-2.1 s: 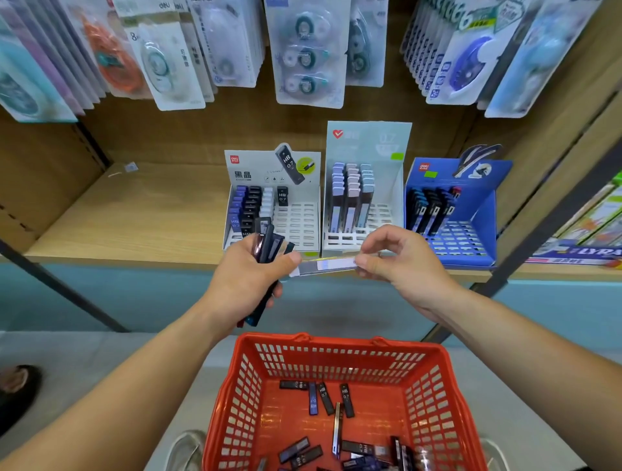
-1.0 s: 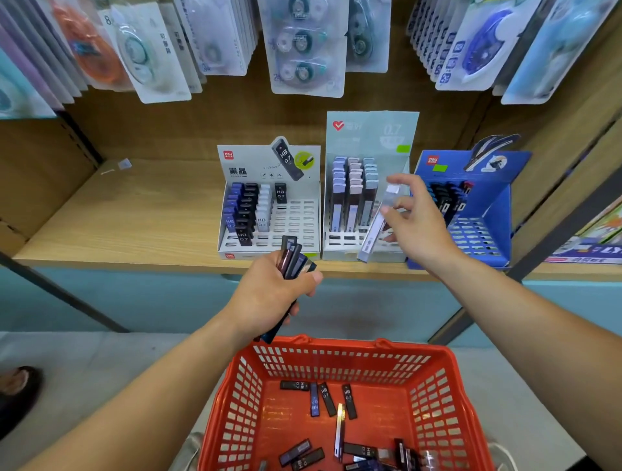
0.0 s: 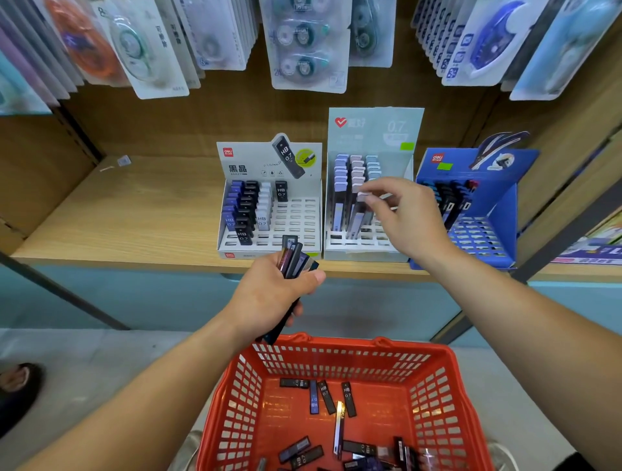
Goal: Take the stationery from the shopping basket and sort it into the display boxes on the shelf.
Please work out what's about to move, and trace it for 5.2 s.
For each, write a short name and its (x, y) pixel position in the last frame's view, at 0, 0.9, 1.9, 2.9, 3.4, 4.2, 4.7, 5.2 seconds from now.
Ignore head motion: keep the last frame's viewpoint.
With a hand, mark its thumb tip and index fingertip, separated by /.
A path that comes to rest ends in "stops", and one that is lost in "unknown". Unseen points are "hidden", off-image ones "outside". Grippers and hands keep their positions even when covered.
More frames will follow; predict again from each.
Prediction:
bunch of assorted pencil lead cases: (293, 269) (300, 268) (281, 253) (355, 270) (369, 272) (362, 266) (366, 264) (379, 268)
long dark teal lead case: hidden hidden (343, 251) (461, 243) (448, 219) (434, 219) stops
left hand: (323, 269)/(309, 277) (330, 269)/(318, 279) (318, 246)/(309, 253) (383, 276)/(376, 283) (391, 283)/(382, 280) (385, 277)/(373, 272) (391, 274)/(378, 271) (408, 282)/(398, 276)
right hand: (369, 195)/(360, 191) (365, 205)/(353, 191) (376, 236)/(361, 233) (462, 217)/(457, 204) (463, 205)/(463, 196) (437, 207)/(431, 198) (439, 211)/(434, 199) (397, 244)/(388, 239)

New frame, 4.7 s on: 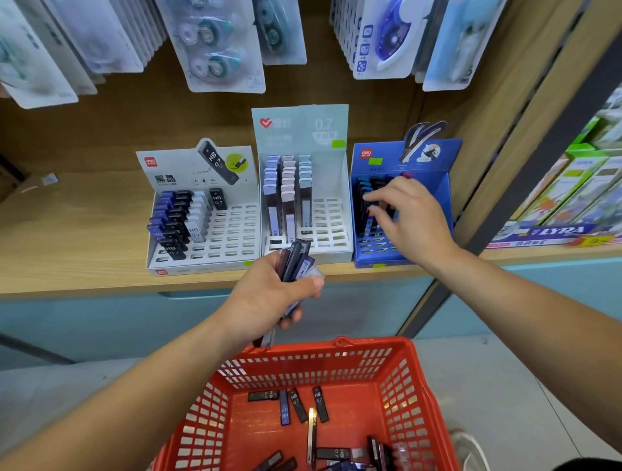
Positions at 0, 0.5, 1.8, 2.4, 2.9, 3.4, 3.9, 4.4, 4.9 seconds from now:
bunch of assorted pencil lead cases: (296, 269) (307, 272) (263, 255) (145, 256) (106, 264) (103, 265) (113, 260) (164, 271) (216, 266)
black HB lead case: hidden (309, 259) (308, 255) (234, 233) (208, 195) (212, 202) stops
translucent grey lead case: hidden hidden hidden hidden hidden hidden hidden (186, 295) (266, 265)
left hand: (321, 277)/(311, 275) (336, 284)/(328, 278) (292, 261)/(293, 262) (173, 263)/(173, 260) (132, 268)/(133, 271) (132, 268)/(133, 273) (143, 262)/(143, 258) (192, 264)/(201, 270) (245, 267)/(240, 274)
right hand: (373, 207)/(367, 195) (322, 245)/(311, 241) (304, 277)/(304, 242) (237, 223)/(232, 207) (212, 185)/(205, 178) (218, 198)/(207, 190) (180, 194)/(179, 191) (206, 283)/(195, 269) (277, 244)/(276, 246)

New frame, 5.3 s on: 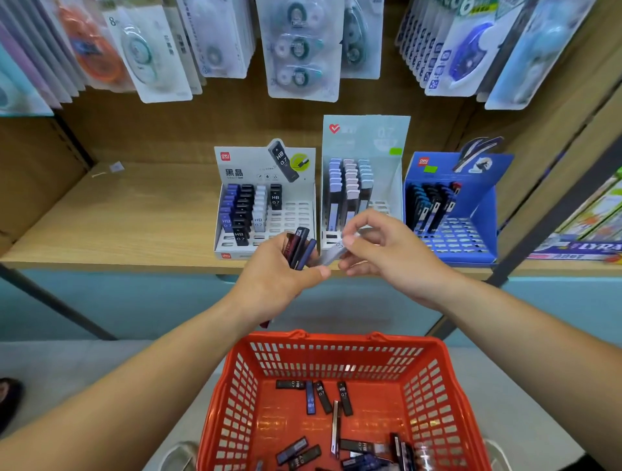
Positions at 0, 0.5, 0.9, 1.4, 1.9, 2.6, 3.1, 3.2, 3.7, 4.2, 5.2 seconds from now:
bunch of assorted pencil lead cases: (299, 252) (268, 253) (194, 269) (183, 268) (198, 267) (246, 254) (245, 241) (242, 242) (204, 260) (175, 271) (168, 255)
translucent grey lead case: (335, 252) (329, 245) (262, 220) (257, 227) (249, 222) stops
purple HB lead case: (306, 253) (275, 254) (203, 269) (195, 268) (210, 269) (280, 268) (280, 260) (276, 264) (273, 280) (221, 214) (223, 228)
black HB lead case: hidden hidden hidden hidden hidden (252, 249) (248, 237) (245, 239) (207, 258) (179, 269) (172, 253)
left hand: (329, 268)/(311, 260) (294, 257)/(279, 254) (216, 269)/(211, 276) (203, 268)/(199, 276) (220, 270)/(217, 273) (281, 258)/(273, 269) (277, 263)/(263, 252) (274, 267)/(261, 253) (233, 274)/(223, 265) (200, 278)/(193, 273) (186, 258)/(185, 258)
right hand: (344, 239)/(345, 238) (343, 231)/(337, 223) (265, 208)/(262, 206) (257, 219)/(252, 215) (227, 235)/(219, 232) (298, 259)/(300, 257) (294, 266)/(297, 252) (286, 279)/(284, 262) (270, 277)/(260, 256) (221, 206)/(225, 198) (215, 219)/(214, 217)

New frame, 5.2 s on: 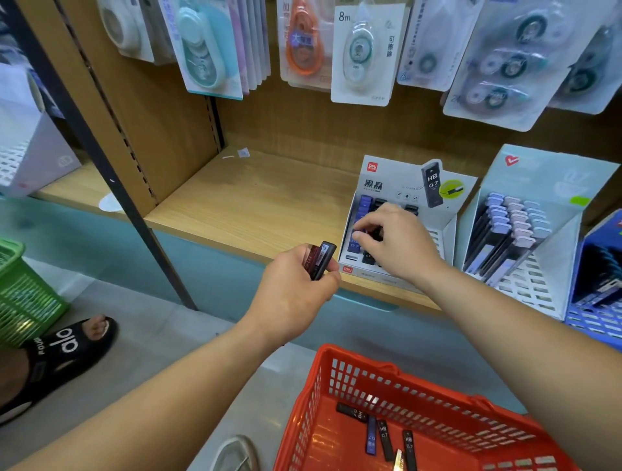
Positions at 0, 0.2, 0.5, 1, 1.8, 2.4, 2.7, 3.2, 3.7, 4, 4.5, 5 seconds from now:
bunch of assorted pencil lead cases: (319, 261) (334, 266) (365, 267) (393, 266) (371, 237) (366, 243) (363, 243) (392, 263) hidden hidden hidden hidden
black HB lead case: (324, 260) (339, 265) (389, 271) (427, 287) (437, 240) (410, 222) (407, 226) stops
long dark red lead case: hidden hidden hidden hidden hidden hidden hidden hidden (566, 345) (575, 335) outside outside
left hand: (336, 269)/(336, 269) (350, 275)/(352, 277) (406, 286)/(393, 279) (432, 284)/(423, 272) (379, 243)/(389, 238) (374, 247)/(381, 233) (371, 247)/(379, 230) (415, 279)/(403, 283) (530, 340)/(508, 321) (503, 306)/(497, 288) (552, 320)/(558, 314) (616, 331)/outside
right hand: (354, 230)/(351, 228) (358, 223)/(350, 231) (406, 262)/(402, 252) (447, 288)/(449, 295) (437, 235)/(444, 212) (415, 216)/(414, 207) (413, 221)/(406, 214) (433, 213)/(426, 219) (534, 312)/(534, 305) (554, 331)/(546, 327) (568, 355)/(559, 346) outside

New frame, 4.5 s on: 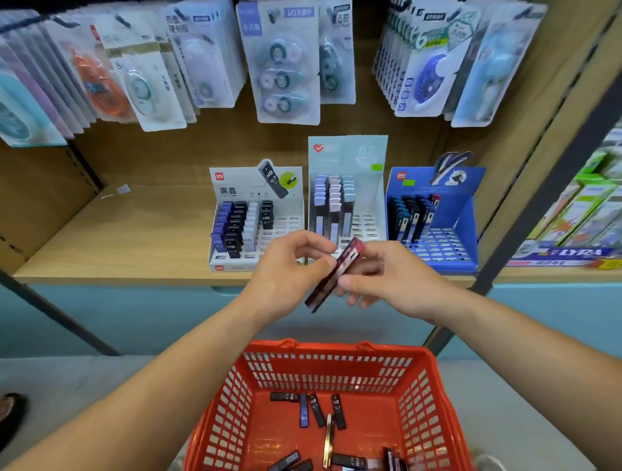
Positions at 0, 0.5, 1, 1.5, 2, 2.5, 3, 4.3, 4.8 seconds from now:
long dark red lead case: (334, 275) (436, 247) (447, 218) (441, 213) (439, 210) (434, 214) stops
translucent grey lead case: hidden hidden hidden hidden hidden hidden hidden (341, 288) (313, 288)
left hand: (330, 258)/(331, 253) (392, 255)/(394, 254) (394, 252)/(386, 241) (389, 251)/(383, 251) (388, 249)/(382, 253) (390, 249)/(382, 253) (390, 249)/(381, 254) (369, 239)/(375, 242) (293, 262)/(308, 262)
right hand: (339, 279)/(339, 275) (441, 232)/(448, 225) (454, 209)/(453, 209) (446, 206)/(439, 204) (444, 201)/(435, 198) (440, 210)/(438, 198) (443, 209)/(434, 195) (392, 264)/(393, 265) (322, 303)/(308, 306)

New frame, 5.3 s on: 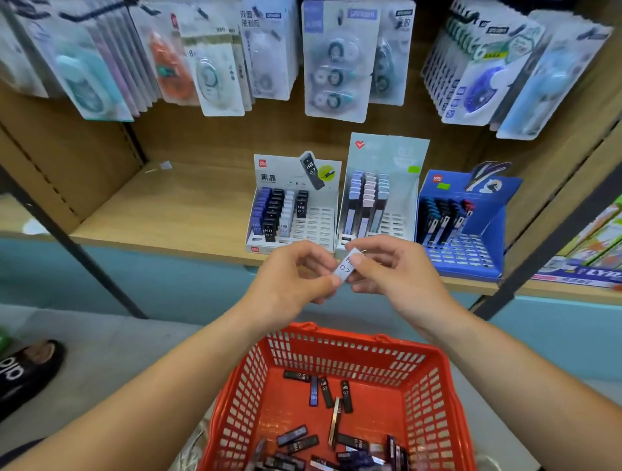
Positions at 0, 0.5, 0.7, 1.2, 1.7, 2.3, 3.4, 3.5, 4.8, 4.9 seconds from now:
translucent grey lead case: (346, 266) (289, 227) (288, 227) (287, 230) (285, 234) (283, 231) hidden hidden hidden hidden
left hand: (338, 278)/(332, 268) (257, 269)/(258, 242) (260, 268)/(259, 238) (261, 269)/(259, 236) (262, 270)/(260, 237) (284, 426)/(282, 391) (316, 404)/(303, 385) (315, 405)/(304, 385) (315, 397)/(308, 384) (315, 397)/(313, 387)
right hand: (352, 256)/(346, 249) (292, 214)/(293, 210) (291, 216)/(292, 214) (286, 218)/(285, 215) (281, 230)/(278, 224) (351, 399)/(353, 383) (330, 398)/(345, 389) (330, 399)/(343, 393) (319, 401)/(314, 389) (318, 401)/(314, 389)

